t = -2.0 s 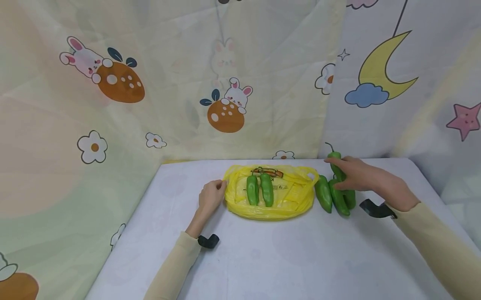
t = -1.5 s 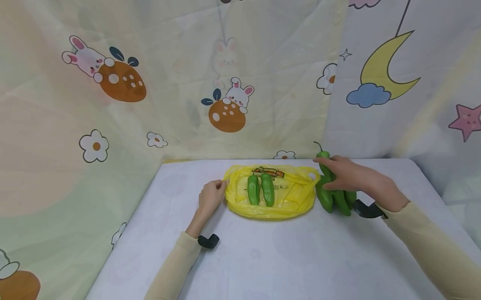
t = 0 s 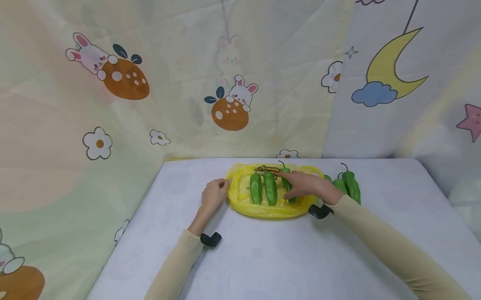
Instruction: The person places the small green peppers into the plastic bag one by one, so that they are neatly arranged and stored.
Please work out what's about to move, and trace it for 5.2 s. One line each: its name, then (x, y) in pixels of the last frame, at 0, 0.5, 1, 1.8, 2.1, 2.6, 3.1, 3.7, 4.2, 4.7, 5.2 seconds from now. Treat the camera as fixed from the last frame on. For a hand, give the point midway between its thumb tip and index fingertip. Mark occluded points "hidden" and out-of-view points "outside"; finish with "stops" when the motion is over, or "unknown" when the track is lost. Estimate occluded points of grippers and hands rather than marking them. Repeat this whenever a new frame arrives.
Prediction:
right hand: (281, 186) (279, 187) (280, 188) (279, 188) (278, 187) (278, 186) (279, 185) (287, 179) (312, 176) (341, 182) (348, 187)

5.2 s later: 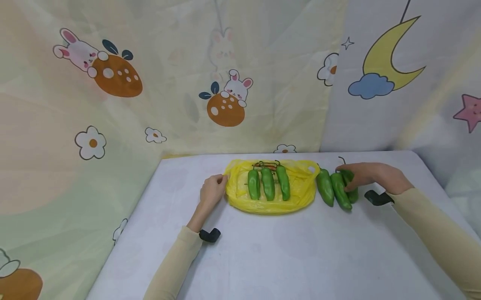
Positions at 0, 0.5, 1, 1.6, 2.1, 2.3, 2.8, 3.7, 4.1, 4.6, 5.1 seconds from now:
small green pepper: (350, 183) (352, 182) (353, 183) (354, 182) (354, 180) (353, 178) (347, 174) (332, 164) (325, 162) (311, 164) (294, 168)
right hand: (346, 181) (347, 185) (349, 186) (349, 186) (348, 183) (347, 182) (341, 177) (324, 169) (317, 167) (303, 169) (287, 172)

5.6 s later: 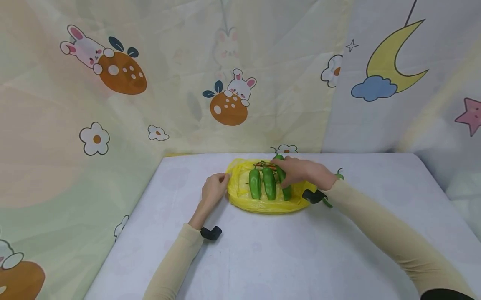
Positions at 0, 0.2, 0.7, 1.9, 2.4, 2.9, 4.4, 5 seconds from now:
right hand: (277, 175) (273, 176) (270, 178) (275, 177) (283, 176) (296, 174) (325, 180) (332, 184)

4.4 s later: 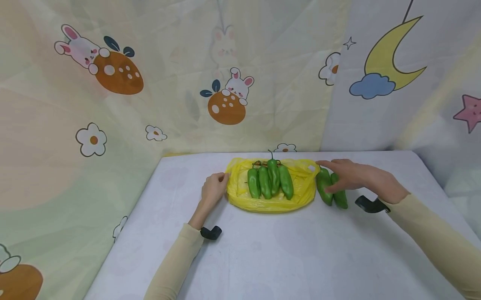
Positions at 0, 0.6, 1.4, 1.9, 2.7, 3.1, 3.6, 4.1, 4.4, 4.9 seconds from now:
small green pepper: (339, 190) (339, 190) (339, 190) (340, 191) (343, 188) (346, 186) (348, 182) (345, 170) (340, 169) (334, 165)
right hand: (323, 178) (331, 183) (335, 186) (334, 190) (338, 192) (339, 189) (340, 185) (335, 173) (331, 172) (324, 168)

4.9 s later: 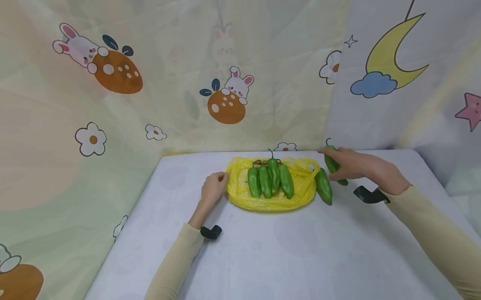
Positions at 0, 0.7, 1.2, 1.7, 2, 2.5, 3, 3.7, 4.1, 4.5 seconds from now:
small green pepper: (334, 165) (317, 163) (307, 163) (290, 164) (281, 167) (268, 170) (264, 173) stops
right hand: (325, 167) (307, 165) (297, 164) (282, 165) (274, 167) (262, 170) (260, 173) stops

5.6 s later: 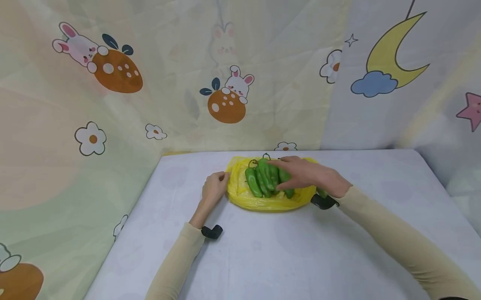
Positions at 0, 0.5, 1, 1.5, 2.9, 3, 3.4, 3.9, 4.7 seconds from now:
small green pepper: (324, 185) (324, 185) (324, 185) (324, 185) (324, 185) (324, 185) (324, 185) (327, 184) (331, 177)
right hand: (274, 176) (290, 172) (302, 170) (315, 170) (319, 183) (319, 184) (319, 184) (321, 184) (324, 175)

